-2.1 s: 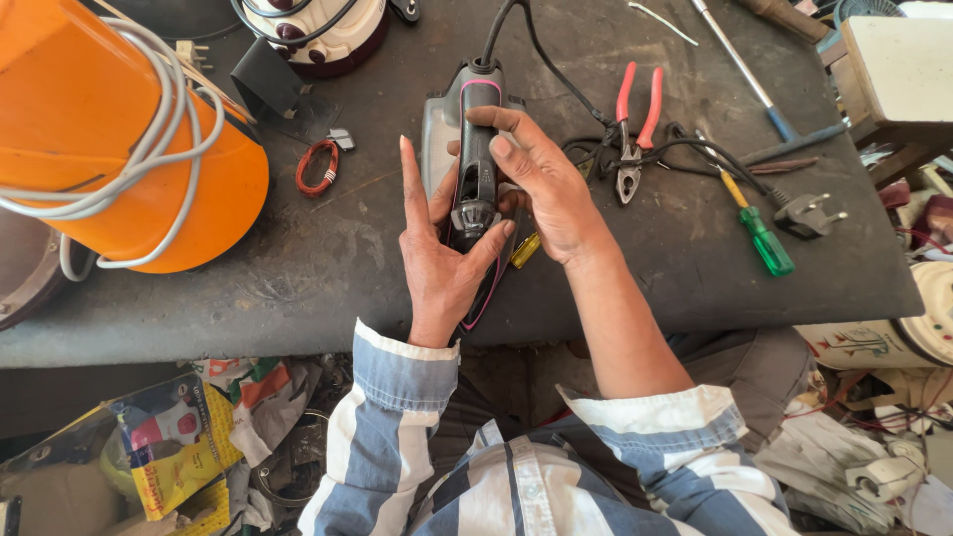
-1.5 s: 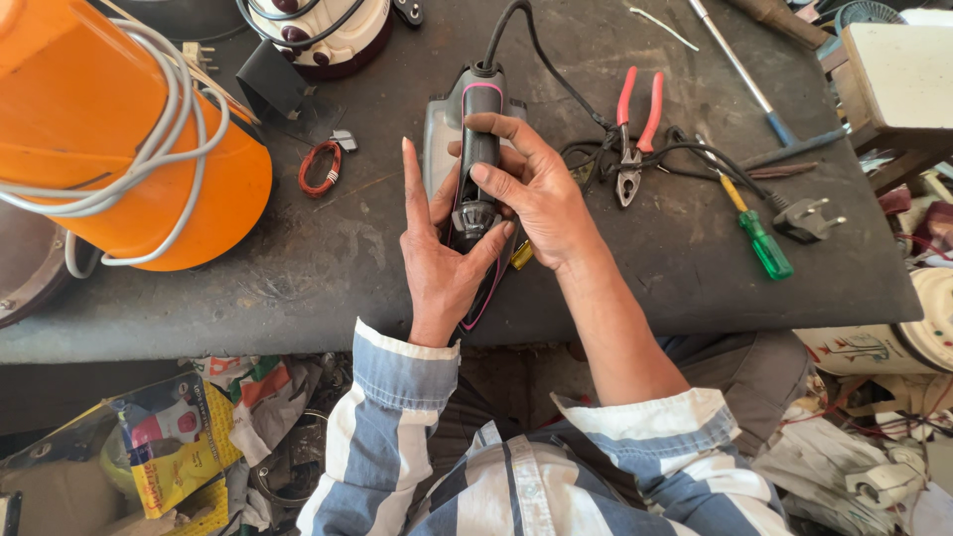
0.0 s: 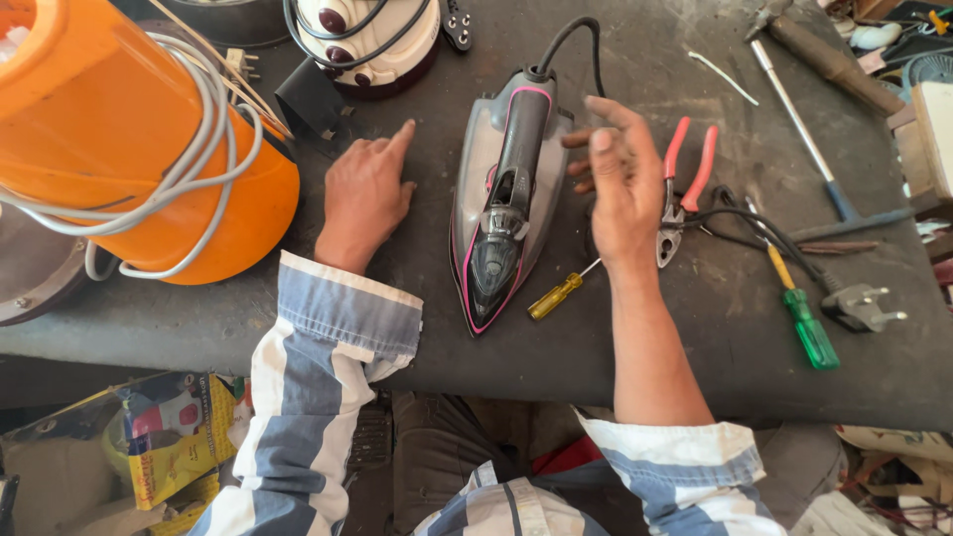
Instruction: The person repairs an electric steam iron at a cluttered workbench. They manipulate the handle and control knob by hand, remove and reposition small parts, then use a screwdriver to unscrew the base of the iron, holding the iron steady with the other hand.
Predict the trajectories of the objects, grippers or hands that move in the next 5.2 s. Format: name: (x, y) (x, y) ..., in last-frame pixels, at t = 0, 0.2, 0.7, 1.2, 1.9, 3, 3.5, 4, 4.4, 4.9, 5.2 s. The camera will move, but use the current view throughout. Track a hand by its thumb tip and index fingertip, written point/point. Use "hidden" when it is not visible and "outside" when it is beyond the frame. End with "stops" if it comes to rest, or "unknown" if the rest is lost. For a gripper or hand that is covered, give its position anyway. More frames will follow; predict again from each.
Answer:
small grey plastic button cap: hidden hidden hidden hidden (456, 150) (516, 163) (513, 162) (512, 179) stops
left hand: (412, 186)/(411, 121) (397, 176)/(407, 122) (383, 118)/(400, 75) (383, 145)/(404, 120) (447, 145)/(453, 66) (452, 154)/(497, 94) (469, 185)/(512, 116) (489, 200)/(519, 110) (503, 210)/(527, 107) (515, 215)/(529, 102) (514, 217)/(530, 104)
right hand: (602, 133)/(592, 102) (606, 130)/(600, 103) (585, 132)/(588, 106) (583, 138)/(587, 115) (564, 154)/(570, 126) (535, 177)/(527, 147) (564, 189)/(549, 173) (534, 187)/(509, 165) (548, 203)/(513, 191) (546, 208)/(511, 195) (537, 214)/(517, 193)

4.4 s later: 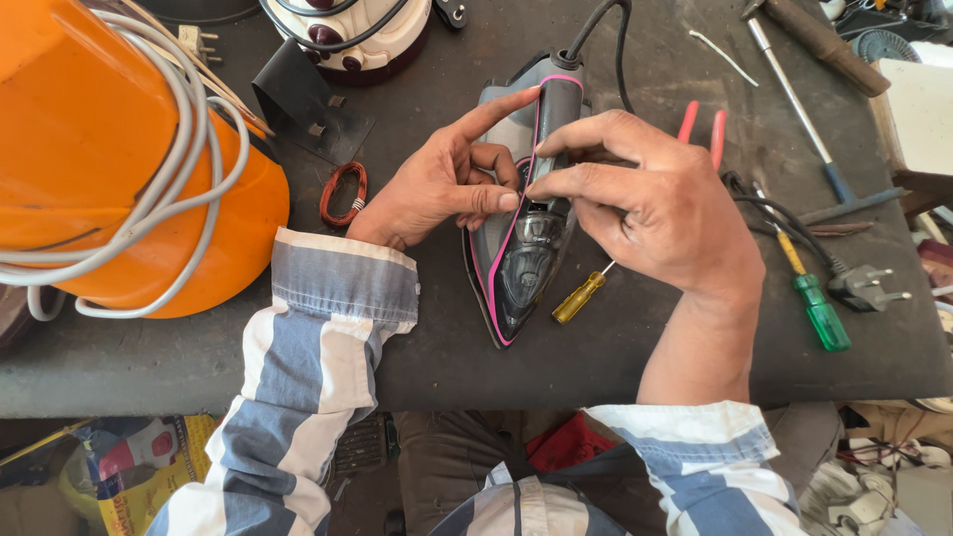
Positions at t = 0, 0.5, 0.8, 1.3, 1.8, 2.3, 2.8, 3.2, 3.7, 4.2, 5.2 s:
small grey plastic button cap: (542, 176) (545, 179) (543, 179) (552, 198) (549, 199) (558, 198) (560, 200) (565, 201) (563, 197) (560, 199) (520, 195)
left hand: (519, 209)/(535, 92) (531, 213)/(537, 88) (530, 215)/(537, 89) (532, 216)/(538, 91) (529, 210)/(525, 91) (538, 231)/(542, 113) (545, 206)/(564, 151) (561, 200)/(575, 184) (558, 198)/(571, 182) (552, 193)/(569, 180) (542, 175)/(541, 176)
right hand: (571, 201)/(538, 190) (568, 205)/(534, 194) (558, 212)/(539, 192) (556, 210)/(543, 179) (557, 216)/(538, 185) (561, 219)/(554, 175) (573, 212)/(555, 173) (571, 175)/(571, 140) (589, 137)/(583, 103) (594, 128)/(596, 101) (610, 91)/(614, 50)

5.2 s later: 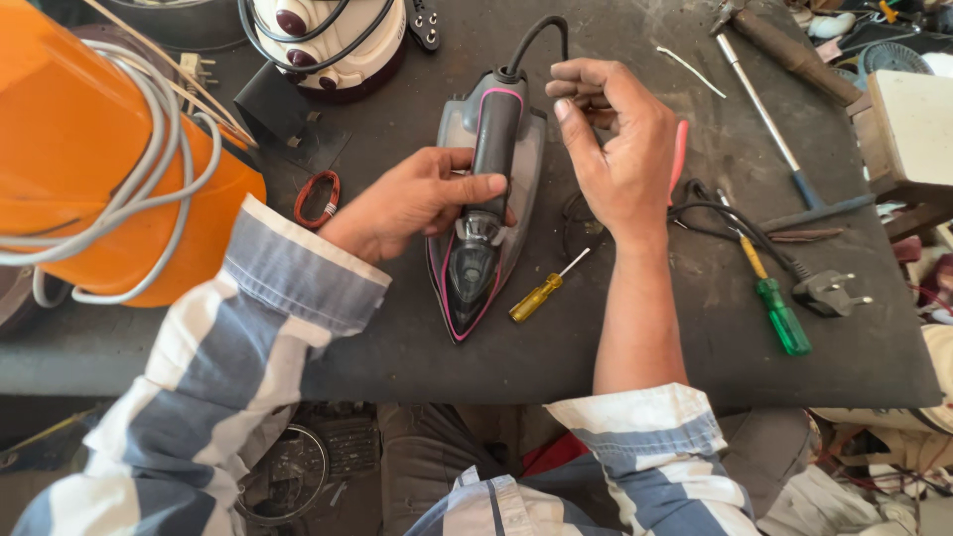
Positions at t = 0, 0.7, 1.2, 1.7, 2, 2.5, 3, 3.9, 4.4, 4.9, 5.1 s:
grey and pink steam iron: (485, 201) (477, 195) (478, 184) (475, 176) (474, 176) (475, 175) (473, 173) (471, 170) (481, 165) (467, 160) (467, 159)
small grey plastic button cap: (485, 201) (469, 191) (463, 190) (460, 197) (463, 198) (458, 188) (464, 193) (462, 191) (461, 189) (421, 143) (424, 140)
left hand: (501, 182)/(508, 184) (486, 170)/(487, 178) (464, 203)/(403, 144) (499, 243)/(428, 176) (487, 242)/(437, 174) (487, 241)/(378, 193) (491, 236)/(372, 188) (491, 235)/(376, 186) (489, 236)/(371, 179) (449, 214)/(390, 130) (448, 184)/(399, 143)
right hand: (562, 103)/(562, 66) (569, 80)/(568, 49) (536, 94)/(532, 69) (513, 95)/(507, 72) (510, 97)/(506, 72) (470, 145)/(489, 55) (474, 205)/(468, 70) (456, 199)/(468, 68) (510, 97)/(519, 37) (521, 92)/(522, 50) (521, 96)/(522, 56)

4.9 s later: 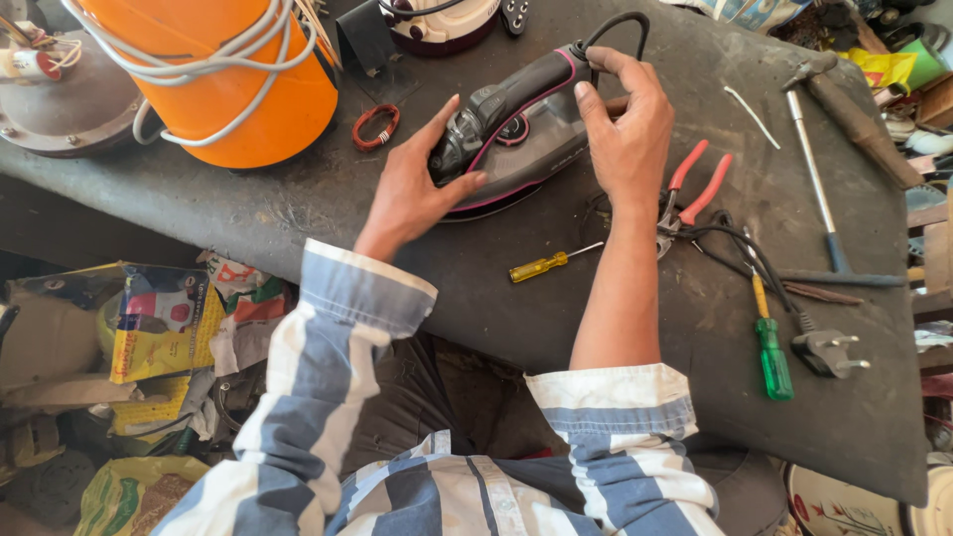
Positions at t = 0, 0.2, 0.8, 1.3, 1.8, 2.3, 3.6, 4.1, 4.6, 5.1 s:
grey and pink steam iron: (515, 137) (515, 136) (518, 132) (517, 115) (530, 116) (533, 89) (551, 84) (557, 87) stops
small grey plastic button cap: (479, 110) (483, 108) (483, 100) (486, 62) (504, 52) (509, 11) (527, 12) (540, 16) (547, 19) (551, 23)
small yellow-handled screwdriver: (555, 261) (555, 261) (555, 261) (555, 261) (555, 261) (555, 261) (555, 261) (507, 227) (533, 178) (600, 196)
left hand: (486, 182)/(456, 90) (492, 153)/(461, 107) (492, 144)/(456, 93) (501, 100)/(484, 36) (520, 102)/(498, 31) (531, 59)/(483, 13) (535, 64)/(482, 57) (550, 69)/(500, 67) (559, 72)/(503, 68) (561, 76)/(506, 57)
right hand: (581, 88)/(593, 50) (581, 91)/(591, 56) (605, 84)/(616, 57) (592, 114)/(615, 67) (578, 146)/(633, 79) (610, 85)/(617, 71) (563, 276)/(557, 248) (517, 254)/(514, 219) (528, 185)/(546, 170) (595, 194)/(612, 184)

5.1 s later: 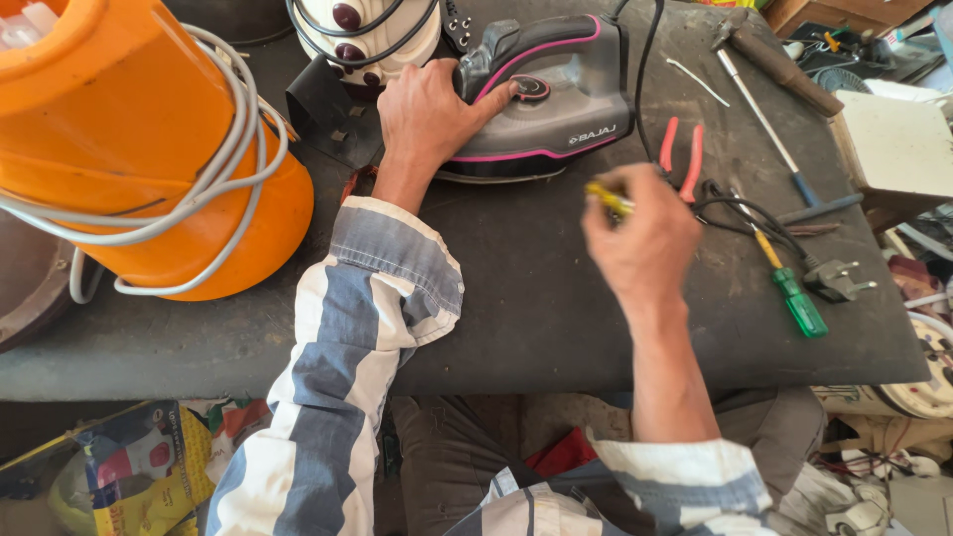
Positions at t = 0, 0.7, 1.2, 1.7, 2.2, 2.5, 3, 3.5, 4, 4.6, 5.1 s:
grey and pink steam iron: (535, 103) (532, 116) (532, 115) (533, 116) (520, 133) (510, 157) (516, 200) (507, 208) (493, 191) (524, 242) (540, 290)
small grey plastic button cap: (500, 34) (502, 52) (500, 51) (497, 51) (486, 75) (478, 92) (485, 122) (478, 121) (456, 113) (475, 136) (501, 181)
small yellow-handled screwdriver: (610, 201) (549, 227) (567, 217) (591, 216) (594, 268) (595, 269) (652, 273) (687, 304) (659, 291) (656, 280) (657, 273)
left hand: (521, 85)/(452, 75) (517, 109)/(462, 76) (515, 107)/(466, 75) (513, 105)/(459, 73) (488, 136)/(450, 87) (469, 148)/(462, 86) (467, 183)/(499, 99) (471, 94)/(458, 35) (552, 257)/(495, 182) (558, 300)/(445, 181) (580, 343)/(459, 191)
right hand: (591, 195)/(609, 183) (544, 243)/(541, 223) (577, 232)/(574, 214) (595, 228)/(595, 205) (606, 289)/(603, 269) (609, 292)/(608, 271) (663, 292)/(662, 263) (688, 325)/(688, 290) (659, 314)/(656, 286) (654, 299)/(649, 277) (651, 290)/(644, 272)

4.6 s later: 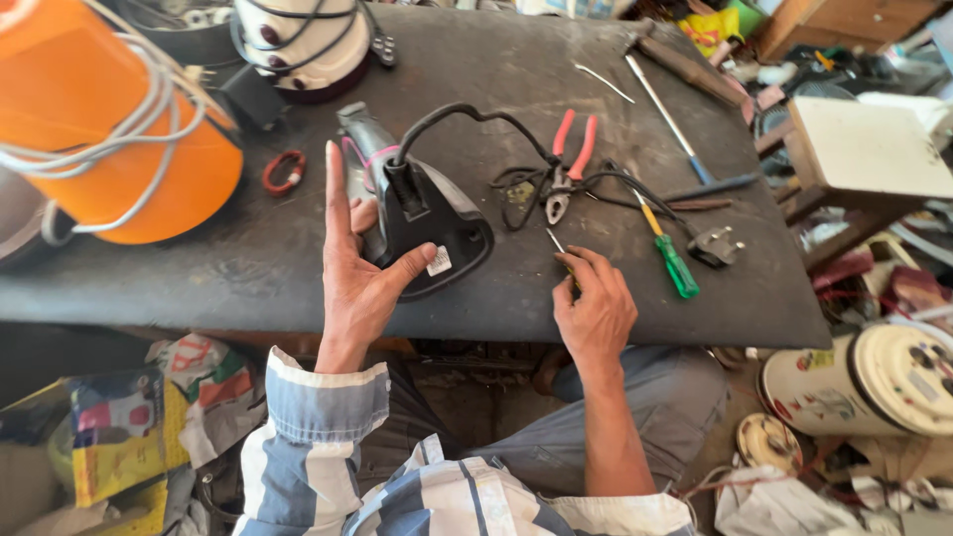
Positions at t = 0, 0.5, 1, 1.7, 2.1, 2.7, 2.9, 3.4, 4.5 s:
grey and pink steam iron: (414, 208) (407, 238) (373, 246) (365, 232) (369, 232) (397, 227) (399, 229) (426, 228) (457, 223)
small grey plastic button cap: (353, 115) (349, 139) hidden hidden hidden hidden hidden hidden hidden
left hand: (436, 254)/(326, 148) (417, 271)/(318, 147) (367, 276)/(283, 160) (355, 244)/(269, 136) (361, 247)/(279, 141) (387, 246)/(300, 140) (389, 246)/(302, 139) (423, 247)/(326, 130) (459, 242)/(362, 119)
right hand: (570, 277)/(563, 255) (572, 271)/(563, 254) (580, 256)/(577, 236) (586, 183)/(591, 173) (584, 189)/(594, 181) (605, 202)/(601, 191) (602, 204)/(604, 190) (576, 193)/(575, 182) (522, 245)/(514, 228)

